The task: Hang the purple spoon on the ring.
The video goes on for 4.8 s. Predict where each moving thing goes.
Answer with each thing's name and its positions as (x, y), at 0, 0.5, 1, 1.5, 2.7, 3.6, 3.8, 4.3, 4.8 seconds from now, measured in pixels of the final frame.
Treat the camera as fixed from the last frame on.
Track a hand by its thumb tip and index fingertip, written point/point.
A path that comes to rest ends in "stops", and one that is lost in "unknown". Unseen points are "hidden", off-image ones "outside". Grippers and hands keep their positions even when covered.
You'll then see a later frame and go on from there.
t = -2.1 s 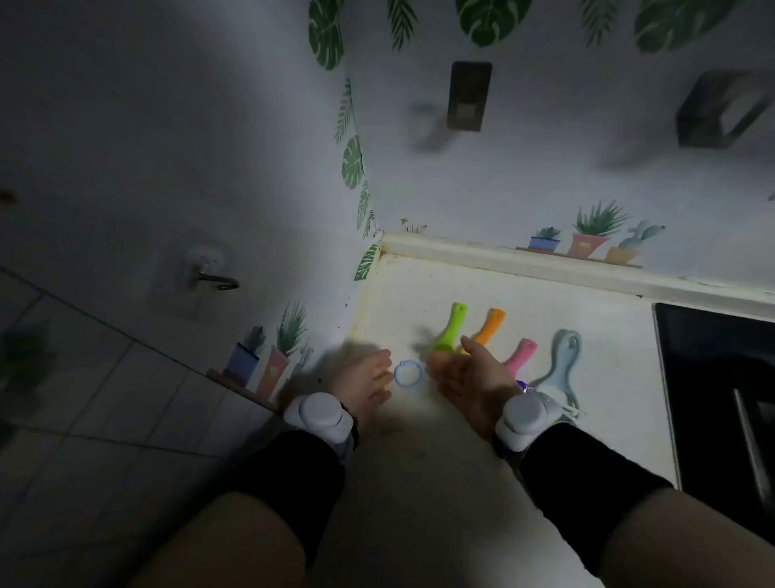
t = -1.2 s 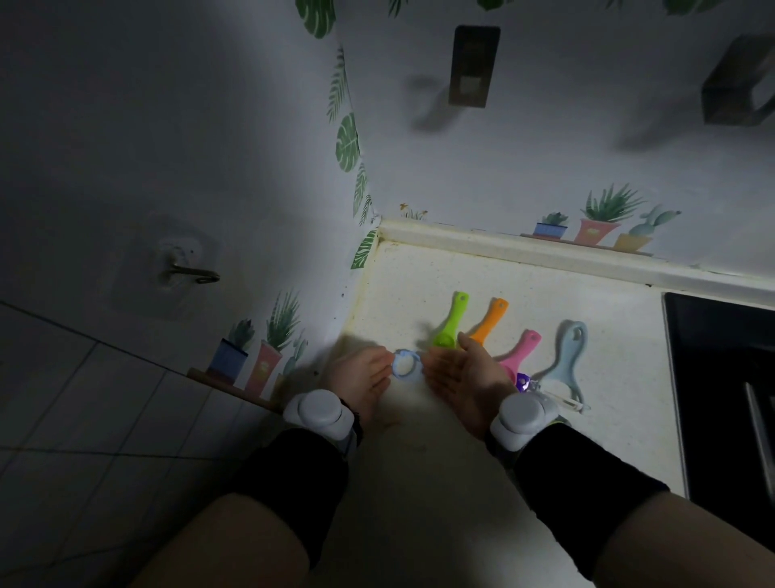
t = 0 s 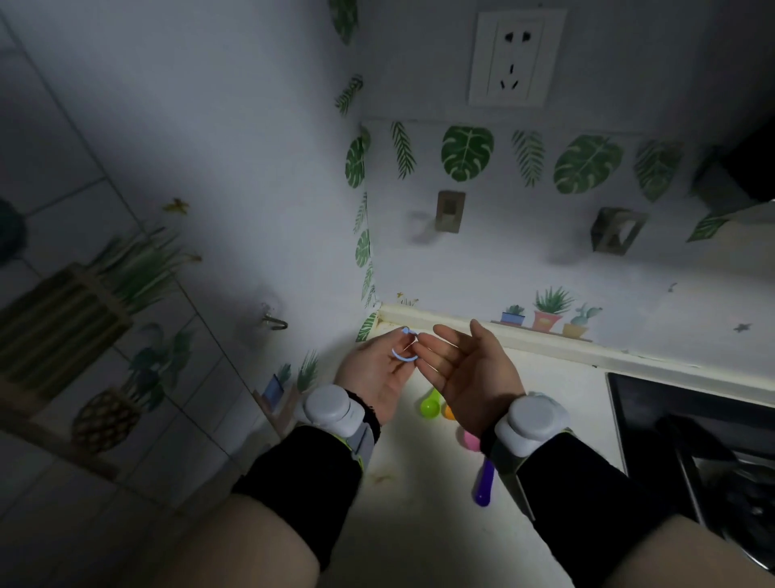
light blue plastic ring: (406, 346) (412, 329) (451, 340) (458, 361) (439, 389) (448, 377) (453, 366) (464, 321) (477, 298)
purple measuring spoon: (486, 481) (486, 481) (486, 481) (486, 481) (488, 470) (497, 427) (508, 392) (495, 338) (496, 324)
left hand: (407, 330)/(413, 332) (411, 311)/(414, 313) (444, 326)/(453, 326) (453, 350)/(457, 351) (435, 376)/(438, 379) (443, 368)/(449, 367) (448, 358)/(453, 357) (458, 310)/(467, 311) (468, 283)/(478, 287)
right hand: (465, 321)/(432, 330) (495, 299)/(454, 310) (544, 334)/(510, 345) (529, 398)/(515, 401) (477, 471)/(488, 484) (483, 429)/(495, 421) (499, 397)/(499, 395) (495, 333)/(483, 335) (500, 317)/(481, 320)

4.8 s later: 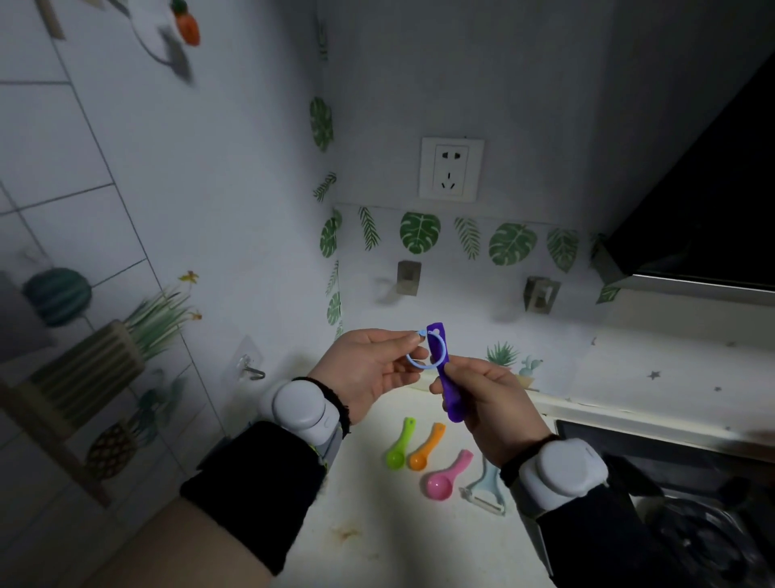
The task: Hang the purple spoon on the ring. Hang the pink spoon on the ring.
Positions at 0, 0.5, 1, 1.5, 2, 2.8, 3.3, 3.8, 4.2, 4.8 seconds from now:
light blue plastic ring: (426, 349) (424, 347) (425, 338) (418, 328) (413, 312) (409, 337) (413, 356) (416, 374) (414, 380) (410, 387)
purple measuring spoon: (446, 372) (442, 373) (442, 366) (445, 364) (403, 359) (399, 363) (405, 377) (408, 389) (406, 392) (401, 398)
pale blue vegetable peeler: (487, 487) (487, 487) (487, 487) (487, 487) (487, 487) (487, 487) (487, 487) (487, 487) (487, 487) (493, 451)
left hand: (417, 337)/(425, 340) (417, 334)/(423, 337) (419, 323)/(425, 326) (414, 315)/(420, 320) (402, 299)/(410, 302) (397, 327)/(407, 328) (405, 349)/(412, 347) (408, 366)/(414, 365) (407, 373)/(413, 370) (402, 379)/(409, 378)
right hand: (445, 364)/(430, 368) (440, 366)/(426, 374) (442, 358)/(427, 356) (443, 361)/(430, 354) (451, 360)/(428, 354) (450, 384)/(433, 378) (454, 404)/(441, 399) (459, 447)/(457, 453) (453, 463)/(453, 478) (438, 467)/(450, 484)

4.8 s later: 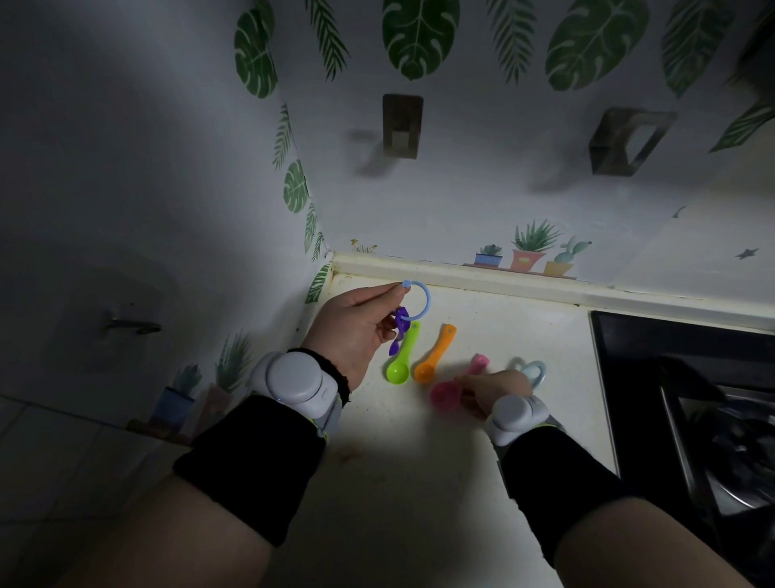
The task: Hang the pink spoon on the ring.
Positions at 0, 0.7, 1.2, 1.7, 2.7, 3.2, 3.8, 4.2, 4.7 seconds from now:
light blue plastic ring: (412, 299) (416, 301) (417, 289) (424, 258) (454, 125) (461, 106) (454, 104) (440, 62) (414, 113)
purple measuring spoon: (400, 329) (403, 331) (402, 327) (407, 307) (413, 237) (414, 231) (403, 235) (402, 210) (400, 239)
pink measuring spoon: (458, 384) (459, 362) (460, 340) (462, 298) (517, 208) (574, 196) (526, 212) (488, 241) (433, 255)
pale blue vegetable peeler: (526, 376) (501, 422) stops
left hand: (400, 290)/(410, 287) (406, 290)/(416, 285) (404, 280)/(414, 275) (409, 244)/(421, 243) (425, 79)/(445, 83) (437, 39)/(461, 49) (428, 51)/(461, 59) (403, 19)/(431, 10) (383, 77)/(399, 86)
right hand: (448, 378)/(462, 394) (452, 360)/(460, 356) (452, 333)/(461, 331) (457, 292)/(456, 286) (492, 195)/(466, 160) (512, 184)/(496, 142) (491, 198)/(473, 156) (492, 229)/(498, 196) (495, 236)/(468, 225)

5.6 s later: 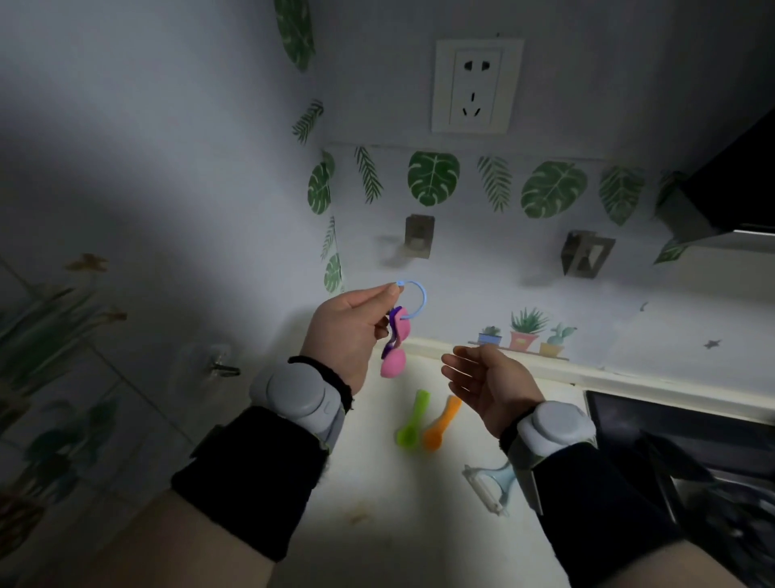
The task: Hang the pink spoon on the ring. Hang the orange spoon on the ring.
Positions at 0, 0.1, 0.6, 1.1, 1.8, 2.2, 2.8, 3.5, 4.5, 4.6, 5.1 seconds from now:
light blue plastic ring: (408, 299) (407, 304) (403, 315) (403, 333) (398, 340) (405, 338) (411, 325) (402, 300) (410, 239) stops
purple measuring spoon: (391, 333) (392, 342) (393, 349) (392, 362) (388, 370) (395, 368) (400, 364) (382, 351) (383, 322) stops
pink measuring spoon: (396, 346) (403, 345) (401, 353) (399, 367) (396, 375) (401, 376) (409, 374) (391, 365) (396, 340) (394, 340) (398, 345)
orange measuring spoon: (441, 424) (441, 424) (441, 424) (441, 424) (440, 420) (455, 400) (452, 357) (446, 306) (437, 284) (436, 285) (441, 297)
left hand: (393, 289)/(403, 289) (391, 294)/(399, 293) (391, 310)/(397, 305) (391, 328)/(397, 322) (386, 337)/(392, 330) (394, 334)/(399, 328) (398, 319)/(406, 313) (385, 288)/(396, 286) (383, 217)/(394, 210) (382, 219)/(392, 211) (390, 214)/(404, 211)
right hand: (466, 354)/(452, 353) (463, 360)/(449, 360) (455, 387)/(452, 390) (448, 413)/(450, 422) (438, 424)/(447, 423) (445, 401)/(450, 408) (444, 360)/(450, 358) (439, 307)/(438, 305) (430, 278)/(416, 271) (429, 279)/(413, 274) (437, 295)/(406, 284)

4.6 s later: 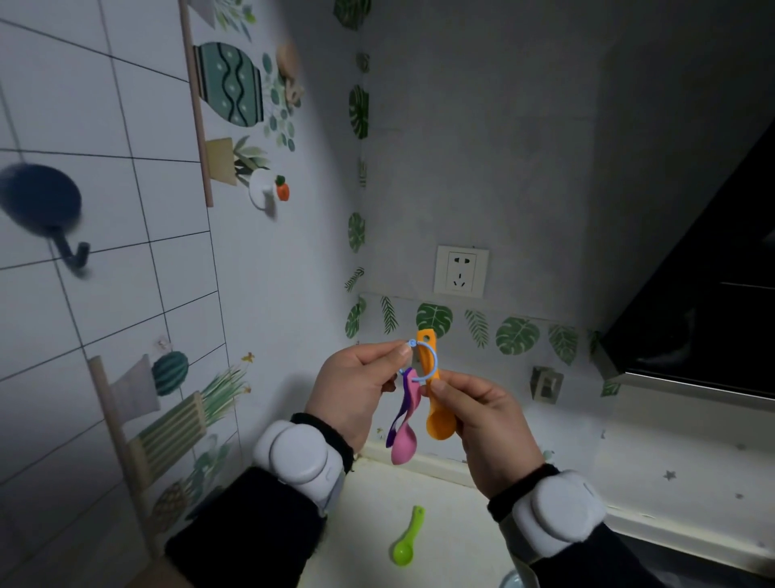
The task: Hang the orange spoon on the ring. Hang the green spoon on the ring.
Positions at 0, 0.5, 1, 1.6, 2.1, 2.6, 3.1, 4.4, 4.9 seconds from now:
light blue plastic ring: (419, 360) (421, 361) (424, 366) (419, 354) (413, 359) (410, 380) (407, 404) (394, 456) (391, 463)
purple measuring spoon: (401, 409) (402, 410) (402, 413) (400, 404) (396, 401) (392, 419) (391, 436) (382, 479) (379, 486)
pink measuring spoon: (407, 421) (410, 424) (410, 426) (409, 416) (396, 422) (395, 435) (391, 452) (384, 491) (380, 498)
orange measuring spoon: (434, 384) (435, 388) (442, 390) (440, 391) (411, 411) (406, 424) (402, 439) (393, 480) (389, 486)
left hand: (405, 348)/(411, 344) (410, 346)/(417, 345) (413, 349)/(422, 351) (407, 341)/(415, 341) (404, 347)/(407, 347) (400, 370)/(406, 372) (394, 394)/(402, 394) (383, 449)/(389, 446) (380, 456)/(386, 453)
right hand: (429, 383)/(421, 379) (434, 390)/(417, 384) (437, 390)/(427, 388) (435, 398)/(431, 389) (454, 400)/(438, 393) (448, 417)/(433, 409) (441, 435)/(426, 427) (412, 531)/(414, 534) (398, 535)/(407, 544)

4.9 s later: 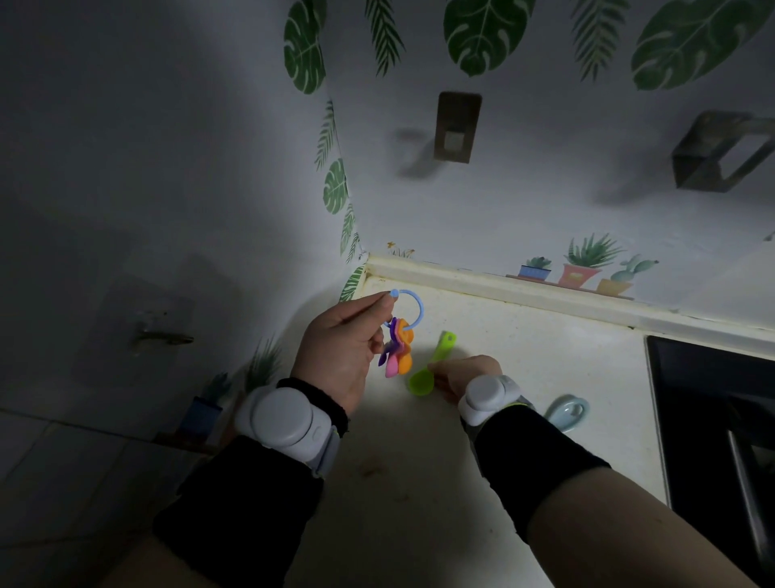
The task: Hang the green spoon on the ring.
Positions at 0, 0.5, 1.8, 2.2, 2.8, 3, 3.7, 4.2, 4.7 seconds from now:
light blue plastic ring: (406, 308) (410, 310) (451, 207) (489, 129) outside hidden hidden hidden hidden
purple measuring spoon: (389, 342) (395, 343) (413, 293) (427, 257) (501, 150) (528, 140) hidden hidden (487, 55)
pink measuring spoon: (392, 358) (400, 358) (419, 331) (428, 307) (492, 243) (513, 268) hidden hidden (496, 193)
orange measuring spoon: (403, 347) (411, 349) (446, 312) (466, 277) (551, 180) (586, 194) hidden hidden (583, 109)
green measuring spoon: (432, 364) (435, 353) (529, 237) (563, 220) (705, 48) hidden hidden hidden hidden
left hand: (387, 300)/(396, 294) (394, 302)/(402, 293) (417, 185)/(439, 183) (446, 91)/(470, 89) unknown
right hand: (422, 365)/(433, 379) (428, 357)/(436, 354) (516, 238)/(527, 239) (544, 219)/(574, 232) (648, 75)/(646, 89) unknown

